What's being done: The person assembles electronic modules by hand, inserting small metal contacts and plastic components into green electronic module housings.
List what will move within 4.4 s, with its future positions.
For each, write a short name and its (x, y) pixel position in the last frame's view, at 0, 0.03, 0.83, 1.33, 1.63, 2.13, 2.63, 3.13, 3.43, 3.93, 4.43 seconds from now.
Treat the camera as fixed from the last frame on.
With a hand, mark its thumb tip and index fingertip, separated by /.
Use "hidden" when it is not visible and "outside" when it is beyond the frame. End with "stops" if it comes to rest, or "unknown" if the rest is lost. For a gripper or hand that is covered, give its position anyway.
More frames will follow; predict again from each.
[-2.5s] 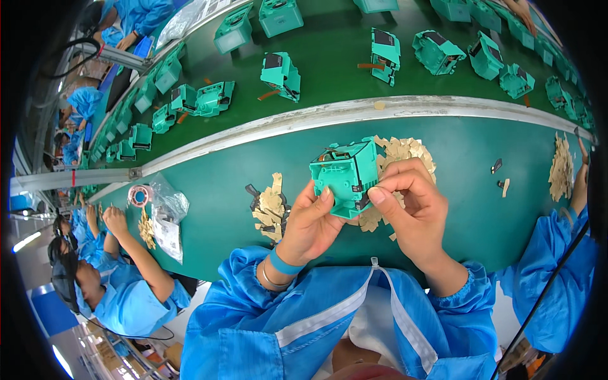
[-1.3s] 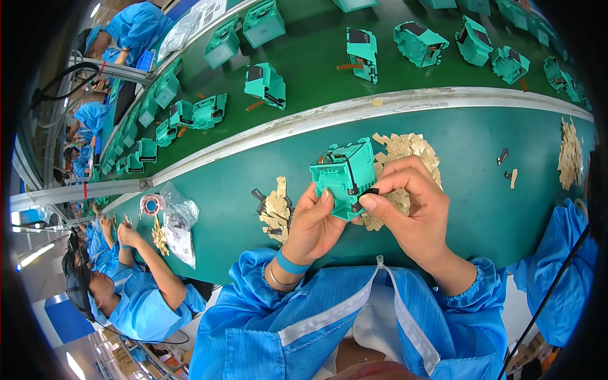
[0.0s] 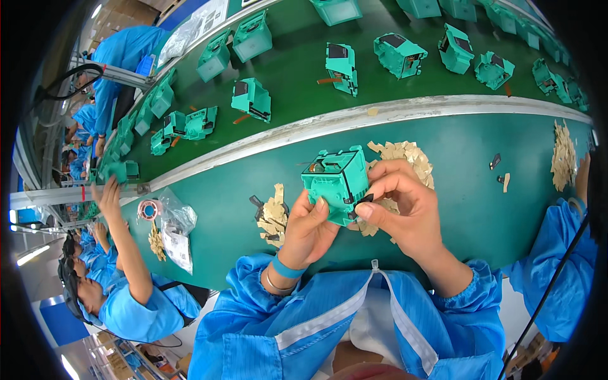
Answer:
green plastic module housing: (336, 182) (336, 182) (351, 188) (274, 90) (265, 91) stops
small black adhesive flex strip: hidden hidden hidden hidden hidden (286, 199) (330, 203) (356, 206) (361, 208) (369, 204) (367, 204)
left hand: (320, 198)/(336, 172) (320, 197)/(336, 171) (326, 201)/(344, 173) (277, 100)/(262, 93) (277, 181)/(267, 159) (282, 199)/(278, 192) (322, 212)/(327, 190) (342, 206)/(356, 186) (344, 202)/(354, 186) (360, 211)/(360, 202) (359, 210)/(358, 200)
right hand: (358, 212)/(368, 194) (358, 212)/(368, 192) (363, 198)/(366, 207) (387, 177)/(379, 181) (386, 176)/(385, 180) (373, 185)/(375, 190) (342, 218)/(342, 210) (355, 206)/(360, 205) (363, 216)/(370, 219) (373, 204)/(383, 200) (373, 205)/(374, 197)

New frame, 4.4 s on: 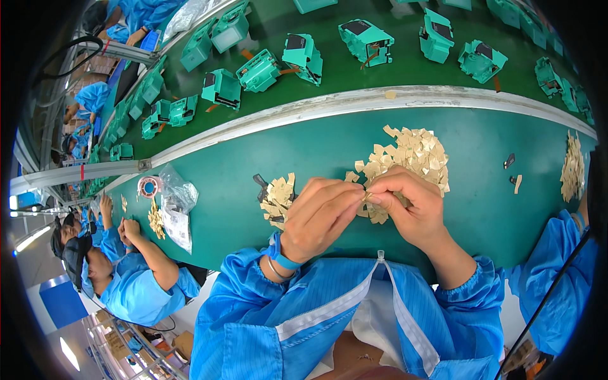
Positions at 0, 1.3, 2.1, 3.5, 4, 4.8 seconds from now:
green plastic module housing: (436, 36) (436, 36) (436, 36) (361, 157) (371, 157) (378, 157)
small black adhesive flex strip: (366, 195) (368, 194) hidden (421, 164) stops
left hand: (357, 200)/(356, 190) (361, 196)/(367, 192) (361, 186)/(362, 187) (362, 166)/(330, 126) (377, 168)/(341, 127) (380, 167)/(344, 127)
right hand: (372, 196)/(373, 188) (382, 204)/(375, 189) (429, 118)/(451, 83) (413, 171)/(418, 159) (409, 179)/(416, 165) (409, 177)/(414, 163)

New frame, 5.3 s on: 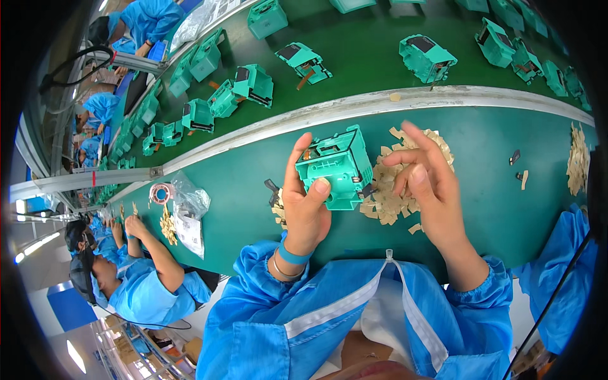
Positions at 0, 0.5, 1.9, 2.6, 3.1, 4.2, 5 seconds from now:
green plastic module housing: (335, 169) (361, 173) (381, 168) (401, 165) (377, 58) stops
small black adhesive flex strip: (368, 191) (379, 199) (378, 197) (391, 205) hidden hidden hidden
small black adhesive flex strip: hidden hidden hidden hidden hidden (340, 181) (405, 178)
left hand: (327, 179)/(308, 137) (337, 191)/(316, 134) (347, 180)/(337, 130) (370, 180)/(349, 127) (333, 86)/(321, 77) (339, 180)/(335, 159) (395, 185)/(399, 174)
right hand: (410, 166)/(397, 148) (389, 194)/(397, 187) (408, 178)/(422, 165) (405, 187)/(397, 197) (428, 146)/(413, 148) (402, 176)/(399, 172) (409, 184)/(411, 173)

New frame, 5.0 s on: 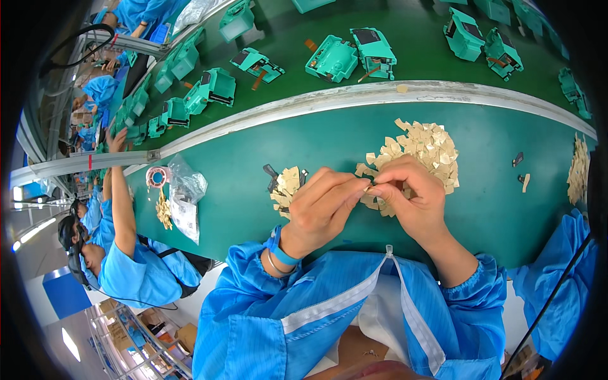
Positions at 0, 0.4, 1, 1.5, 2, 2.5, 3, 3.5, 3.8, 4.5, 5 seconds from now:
green plastic module housing: (503, 53) (503, 53) (503, 53) (503, 53) (503, 53) (503, 53) (419, 149) (380, 143) (387, 144) (397, 144) (415, 153)
small black adhesive flex strip: (369, 183) (371, 180) (384, 185) (382, 185) (379, 187) (525, 55) (428, 89) (421, 155) (422, 113) (428, 112) (419, 119)
left hand: (359, 190)/(361, 179) (360, 185)/(362, 176) (377, 189)/(377, 181) (377, 187)/(381, 181) (371, 181)/(377, 185) (382, 171)/(387, 161) (391, 180)/(385, 130) (383, 168)/(373, 139) (389, 172)/(375, 140) (402, 176)/(359, 119) (406, 180)/(383, 126)
right hand: (372, 190)/(375, 179) (382, 195)/(387, 190) (396, 190)/(394, 179) (398, 193)/(390, 179) (395, 194)/(389, 182) (493, 61)/(530, 58) (435, 122)/(434, 93) (426, 162)/(428, 146) (414, 158)/(429, 113) (420, 162)/(433, 112) (418, 172)/(423, 118)

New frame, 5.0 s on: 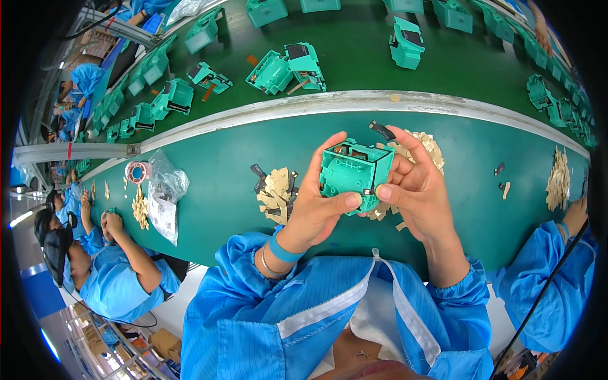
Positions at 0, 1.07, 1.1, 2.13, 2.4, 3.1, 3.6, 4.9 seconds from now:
green plastic module housing: (355, 175) (372, 174) (372, 174) (377, 170) (378, 169) (383, 167) (392, 163) (419, 155)
small black adhesive flex strip: (382, 130) (393, 129) (393, 129) (408, 129) (414, 125) (424, 122) (431, 119) (444, 183)
left hand: (361, 198)/(344, 136) (371, 197)/(356, 138) (372, 198)/(357, 138) (390, 198)/(364, 135) (394, 199)/(365, 135) (405, 197)/(364, 133) (407, 189)/(365, 129) (413, 177)/(365, 119)
right hand: (376, 188)/(388, 129) (386, 191)/(399, 129) (386, 191)/(399, 129) (397, 192)/(413, 126) (400, 191)/(420, 123) (411, 192)/(430, 123) (414, 190)/(438, 121) (434, 188)/(440, 180)

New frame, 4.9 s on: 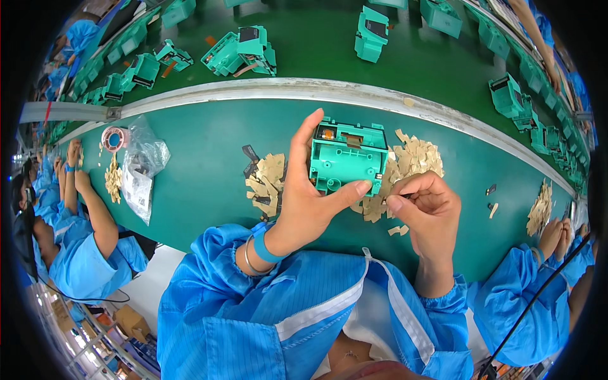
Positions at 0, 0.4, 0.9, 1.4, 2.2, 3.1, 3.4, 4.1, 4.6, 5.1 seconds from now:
green plastic module housing: (348, 158) (358, 163) (363, 163) (360, 162) (378, 171) hidden hidden (401, 175) (405, 170) (425, 75)
small black adhesive flex strip: (404, 197) (402, 193) (404, 189) (391, 188) (393, 201) (400, 200) (403, 200) (400, 202) (408, 195) hidden
left hand: (366, 185)/(323, 114) (373, 188)/(327, 117) (381, 188)/(332, 119) (380, 193)/(341, 121) (384, 197)/(360, 131) unknown
right hand: (391, 200)/(401, 192) (392, 196)/(400, 186) (394, 192)/(403, 183) (415, 188)/(395, 171) (402, 202)/(413, 197) (409, 201)/(423, 197) (413, 200)/(427, 196) (409, 203)/(407, 198) (424, 189)/(412, 190) (439, 81)/(430, 85)

